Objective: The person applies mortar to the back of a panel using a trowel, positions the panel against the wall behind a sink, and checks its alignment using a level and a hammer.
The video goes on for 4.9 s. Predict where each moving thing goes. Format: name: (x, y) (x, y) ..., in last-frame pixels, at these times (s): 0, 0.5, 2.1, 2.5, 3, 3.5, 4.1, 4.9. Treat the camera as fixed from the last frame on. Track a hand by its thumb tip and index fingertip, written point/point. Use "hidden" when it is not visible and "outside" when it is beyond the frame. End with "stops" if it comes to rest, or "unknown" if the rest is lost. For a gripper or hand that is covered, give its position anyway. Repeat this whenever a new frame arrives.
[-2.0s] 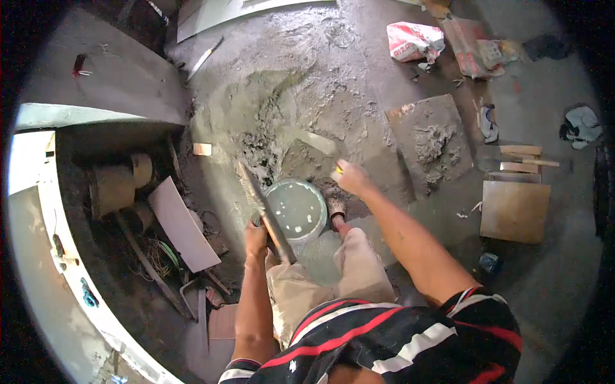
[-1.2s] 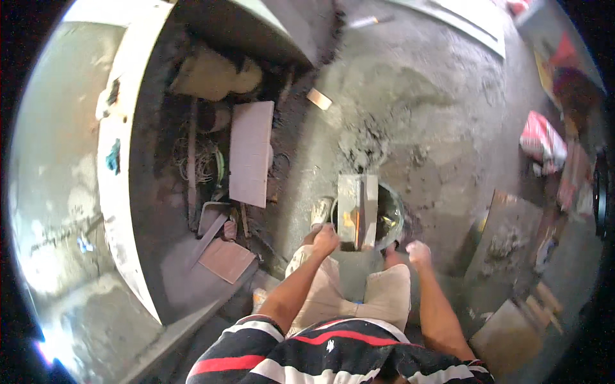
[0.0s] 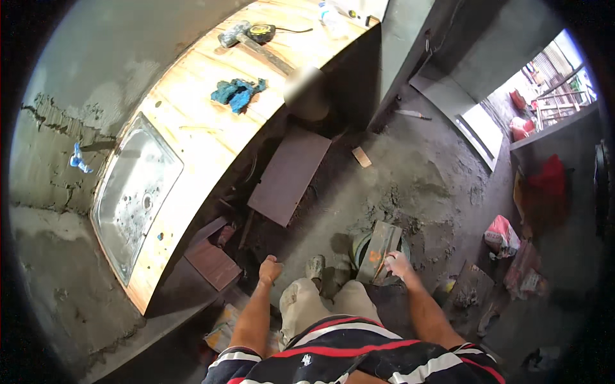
large white ribbed wall tile: (290, 175) (290, 175) (287, 156) (318, 173) (379, 208) (342, 193) (41, 226) (60, 269)
left hand: (279, 264)/(274, 258) (292, 219)/(283, 211) (276, 180)/(272, 178) (295, 194)/(295, 191) (343, 229)/(349, 217) (244, 309)/(247, 288) (67, 302)/(54, 285) unknown
right hand: (387, 258)/(386, 256) (381, 281)/(378, 284) (352, 299)/(354, 306) (360, 286)/(362, 287) (385, 226)/(381, 221) (374, 228)/(357, 215) (65, 170)/(76, 166) unknown

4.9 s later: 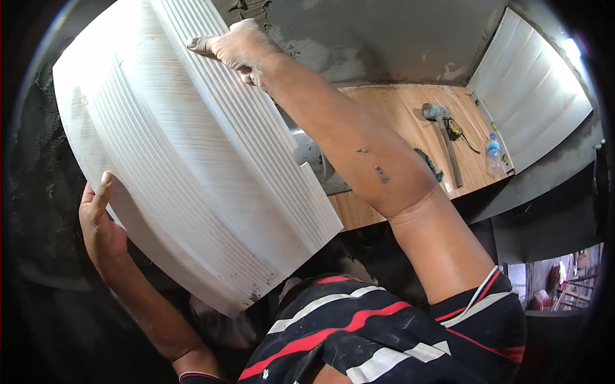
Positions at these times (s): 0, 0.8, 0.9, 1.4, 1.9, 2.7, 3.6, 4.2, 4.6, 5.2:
large white ribbed wall tile: (187, 158) (160, 155) (153, 154) (128, 126) (136, 80) (168, 53) (184, 39) (190, 43) (188, 42) (184, 40)
left hand: (103, 176)/(108, 167) (98, 187)/(94, 178) (97, 186)/(94, 181) (106, 172)/(100, 167) (130, 121)/(122, 122) (155, 92)/(147, 87) (160, 77)/(152, 72) (162, 76)/(155, 71) (160, 74)/(153, 70) (155, 76)/(148, 76)
right hand: (189, 47)/(218, 57) (161, 57)/(189, 61) (156, 58)/(184, 63) (153, 59)/(169, 57) (177, 33)/(185, 30) (210, 20)/(215, 18) (223, 15)/(232, 11) (229, 18)/(237, 15) (223, 18)/(235, 16) (216, 19)/(230, 18)

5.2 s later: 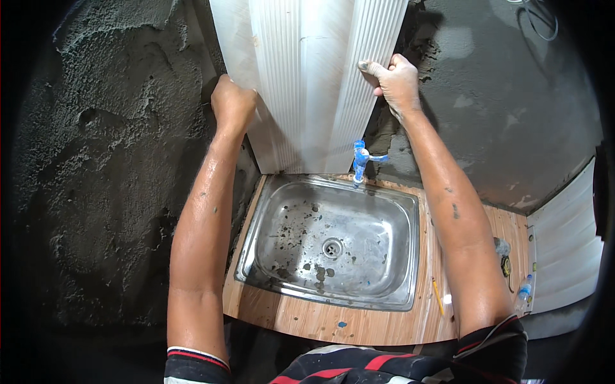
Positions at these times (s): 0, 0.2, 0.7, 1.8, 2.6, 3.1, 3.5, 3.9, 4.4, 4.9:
left hand: (250, 88)/(240, 81) (249, 82)/(237, 77) (257, 72)/(242, 67) (265, 64)/(232, 57) (264, 57)/(223, 57) (264, 54)/(225, 55) (270, 51)/(229, 47) (272, 65)/(234, 54) (268, 80)/(238, 68) (271, 95)/(239, 84)
right hand: (361, 61)/(374, 66) (358, 60)/(373, 68) (357, 58)/(372, 67) (355, 84)/(363, 91) (352, 108)/(355, 108) (352, 106)/(355, 105) (353, 105)/(356, 103) (355, 104)/(359, 103) (356, 105)/(361, 104) (357, 99)/(364, 96)

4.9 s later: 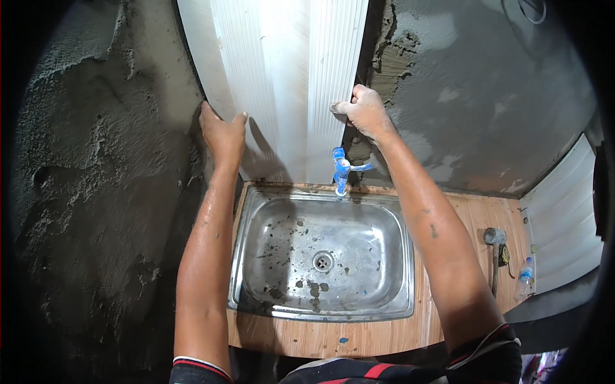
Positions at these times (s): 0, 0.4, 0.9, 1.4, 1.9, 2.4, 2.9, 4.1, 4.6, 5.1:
large white ribbed wall tile: (281, 75) (279, 77) (279, 76) (278, 72) (272, 68) (275, 70) (273, 57) (275, 79) (277, 88) (276, 63)
left hand: (239, 111)/(204, 103) (239, 107)/(200, 99) (235, 104)/(199, 99) (239, 100)/(203, 92) (240, 106)/(213, 97) (236, 106)/(216, 99) (238, 110)/(212, 98) (247, 139)/(223, 129) (245, 143)/(221, 129) (257, 152)/(237, 137)
right hand: (332, 105)/(340, 100) (337, 112)/(340, 105) (335, 112)/(338, 107) (334, 112)/(337, 107) (331, 114)/(344, 109) (331, 109)/(344, 107) (331, 110)/(342, 109) (335, 108)/(344, 107) (341, 107)/(349, 108) (341, 112)/(354, 113)

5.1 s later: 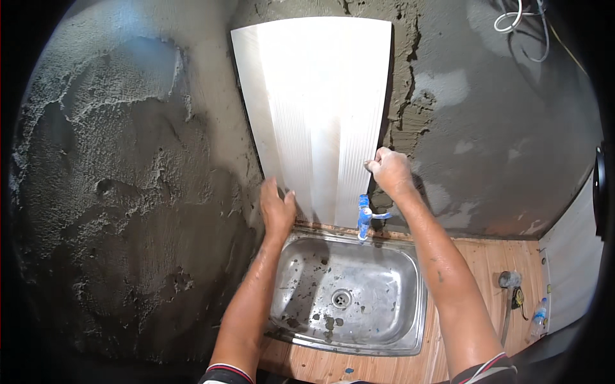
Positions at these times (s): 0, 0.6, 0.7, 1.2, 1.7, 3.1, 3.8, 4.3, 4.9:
large white ribbed wall tile: (312, 115) (322, 122) (320, 123) (310, 126) (319, 148) (312, 137) (321, 139) (320, 159) (317, 165)
left hand: (291, 194)/(274, 178) (285, 55)/(283, 17) (279, 54)/(277, 16) (268, 45)/(270, 8) (281, 55)/(279, 10) (276, 45)/(277, 9) (292, 90)/(252, 65) (304, 228)/(293, 221) (325, 223)/(290, 215)
right hand: (367, 163)/(379, 165) (369, 172)/(377, 172) (371, 193)/(376, 194) (331, 249)/(331, 250) (309, 225)/(311, 224) (317, 251)/(317, 239) (406, 168)/(410, 163) (374, 147)/(380, 139) (377, 144)/(383, 143)

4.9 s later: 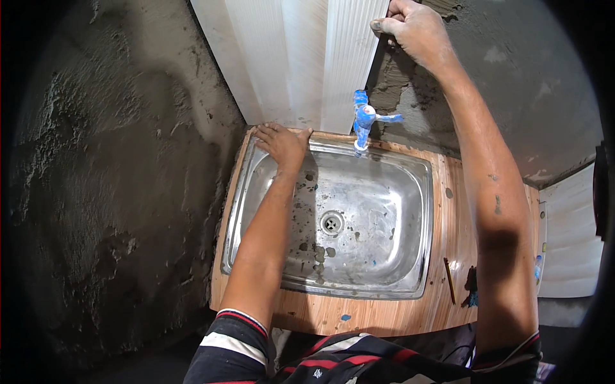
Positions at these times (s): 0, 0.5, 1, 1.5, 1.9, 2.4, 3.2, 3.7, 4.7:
large white ribbed wall tile: (293, 48) (277, 19) outside (294, 3) (294, 3) (294, 3) (294, 3) (306, 39) (300, 38)
rubber mallet with wooden handle: (524, 244) (524, 244) (524, 244) (524, 244) (524, 244) (524, 244) (529, 261) (341, 185) (322, 156)
left hand: (309, 130)/(266, 123) (300, 131)/(280, 126) (295, 83)/(262, 63) (313, 155)/(279, 135) (352, 248)/(346, 227) (345, 283)/(345, 265) (241, 129)/(229, 115) (309, 50)/(236, 22) (299, 61)/(235, 24)
right hand: (384, 20)/(392, 21) (407, 35)/(420, 37) (461, 190)/(460, 189) (470, 190)/(469, 187) (531, 235)/(530, 224) (506, 232)/(504, 234) (509, 258)/(510, 256) (360, 189)/(369, 183) (341, 171)/(349, 160)

